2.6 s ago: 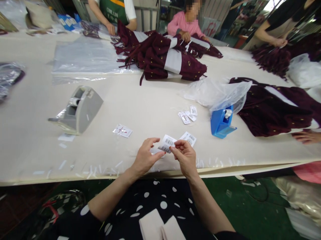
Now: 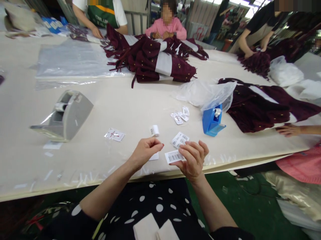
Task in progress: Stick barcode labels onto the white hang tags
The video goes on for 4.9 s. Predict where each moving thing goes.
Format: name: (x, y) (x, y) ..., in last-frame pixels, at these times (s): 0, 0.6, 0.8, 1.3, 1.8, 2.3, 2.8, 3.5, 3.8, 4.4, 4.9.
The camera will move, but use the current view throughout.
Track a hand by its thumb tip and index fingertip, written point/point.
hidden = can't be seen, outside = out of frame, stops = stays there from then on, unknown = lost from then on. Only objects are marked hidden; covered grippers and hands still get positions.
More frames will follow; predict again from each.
white hang tag: (154, 157) (154, 157) (154, 157) (154, 157) (154, 157) (154, 157) (154, 157) (148, 155) stops
barcode label: (174, 157) (164, 156) (162, 155) (161, 157) (159, 159) (157, 160) (156, 168) (151, 156) stops
left hand: (163, 144)/(161, 146) (163, 154)/(159, 158) (160, 153)/(158, 157) (159, 155)/(156, 159) (158, 157)/(154, 161) (156, 159)/(153, 163) (153, 166)/(154, 168) (141, 160)/(144, 160) (140, 158)/(143, 161) (140, 159)/(142, 161) (140, 160)/(147, 157)
right hand: (170, 161)/(177, 152) (165, 162)/(171, 149) (173, 157)/(171, 148) (177, 153)/(175, 156) (183, 166)/(183, 173) (182, 175)/(182, 177) (161, 164)/(161, 165) (155, 152)/(156, 154) (155, 152)/(155, 154) (154, 153)/(155, 155) (154, 154)/(156, 153)

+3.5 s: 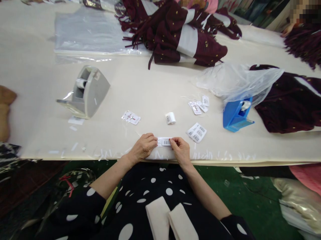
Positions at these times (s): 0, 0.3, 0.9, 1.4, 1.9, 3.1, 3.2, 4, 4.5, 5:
white hang tag: (164, 141) (163, 142) (162, 142) (163, 141) (161, 140) (158, 143) (158, 143) (173, 144) (199, 122) hidden
barcode label: (166, 142) (166, 142) (164, 142) (165, 142) hidden (156, 143) (156, 144) (175, 144) hidden hidden
left hand: (157, 144)/(158, 146) (156, 143)/(158, 146) (156, 144)/(157, 146) (155, 145)/(162, 143) (156, 145)/(162, 143) (156, 147)/(155, 139) (156, 147)/(155, 140) (173, 145)/(169, 146) (170, 134)/(167, 134) (128, 121)/(127, 110)
right hand: (171, 139)/(171, 141) (170, 139)/(170, 141) (169, 140)/(169, 142) (169, 141)/(171, 140) (162, 153)/(162, 143) (165, 150)/(163, 143) (165, 151)/(163, 144) (182, 144)/(179, 139) (206, 121)/(207, 120) (192, 138)/(191, 134)

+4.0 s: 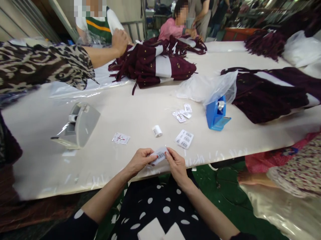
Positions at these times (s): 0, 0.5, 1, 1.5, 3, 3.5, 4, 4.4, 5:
white hang tag: (160, 155) (180, 129) hidden hidden hidden hidden hidden hidden hidden
white hang tag: (122, 139) (122, 139) (122, 139) (122, 138) (168, 151) (157, 152) (150, 151) (148, 153) (149, 154)
left hand: (159, 156)/(156, 159) (154, 146)/(154, 146) (118, 142)/(116, 132) (117, 143)/(116, 136) (167, 155)/(164, 155) (156, 153)/(156, 154) (145, 153)/(147, 153) (143, 159)/(148, 159) (142, 160)/(149, 158)
right hand: (167, 154)/(165, 149) (184, 128)/(187, 125) (177, 146)/(177, 142) (170, 154)/(169, 150) (166, 150)/(167, 153) (165, 150)/(164, 152) (164, 151)/(161, 150) (164, 152)/(160, 154) (176, 146)/(177, 140)

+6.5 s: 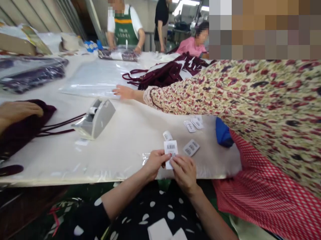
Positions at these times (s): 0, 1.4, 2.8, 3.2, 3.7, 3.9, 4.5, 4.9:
flat barcode label sheet: (171, 149) (174, 165) (181, 159) (188, 151) (186, 154) stops
barcode label: hidden hidden (198, 158) (197, 168) (185, 178) (185, 177) (173, 177) (172, 179)
left hand: (174, 156)/(174, 159) (175, 164)/(174, 168) (184, 154)/(183, 158) (192, 156)/(191, 158) (198, 169)/(193, 169) (157, 158)/(154, 161) (105, 177)/(103, 183) (101, 193)/(103, 199)
right hand: (176, 168)/(170, 163) (179, 161)/(178, 154) (200, 161)/(204, 154) (199, 169)/(205, 160) (185, 177)/(195, 163) (186, 178)/(194, 164) (174, 178)/(176, 163) (172, 178)/(177, 167)

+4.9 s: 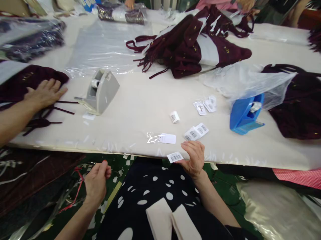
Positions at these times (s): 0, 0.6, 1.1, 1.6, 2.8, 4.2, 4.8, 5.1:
barcode label: (175, 157) (174, 158) (171, 156) (173, 139) (171, 139) (167, 138) stops
left hand: (108, 161)/(110, 165) (173, 157)/(167, 161) (169, 154)/(166, 160) (163, 142)/(166, 135) (158, 142)/(160, 137) (155, 141)/(159, 138) stops
right hand: (175, 157)/(181, 146) (176, 159)/(181, 151) (176, 155)/(175, 155) (178, 139)/(178, 141) (175, 137)/(175, 140) (171, 138)/(172, 140) stops

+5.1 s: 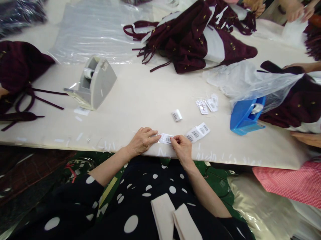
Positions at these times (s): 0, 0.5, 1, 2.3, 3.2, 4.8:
white hang tag: (166, 139) (166, 139) (166, 139) (168, 140) (166, 140) (189, 146)
barcode label: (168, 139) (167, 139) (167, 139) (169, 139) (167, 140) (185, 145)
left hand: (157, 141)/(161, 137) (157, 141)/(161, 138) (157, 141)/(161, 137) (160, 138)/(155, 132) (160, 139)/(158, 134) unknown
right hand: (172, 138)/(172, 141) (172, 139)/(171, 140) (173, 140)/(172, 140) (174, 146)/(177, 139) (173, 147)/(170, 141) (190, 146)/(185, 144)

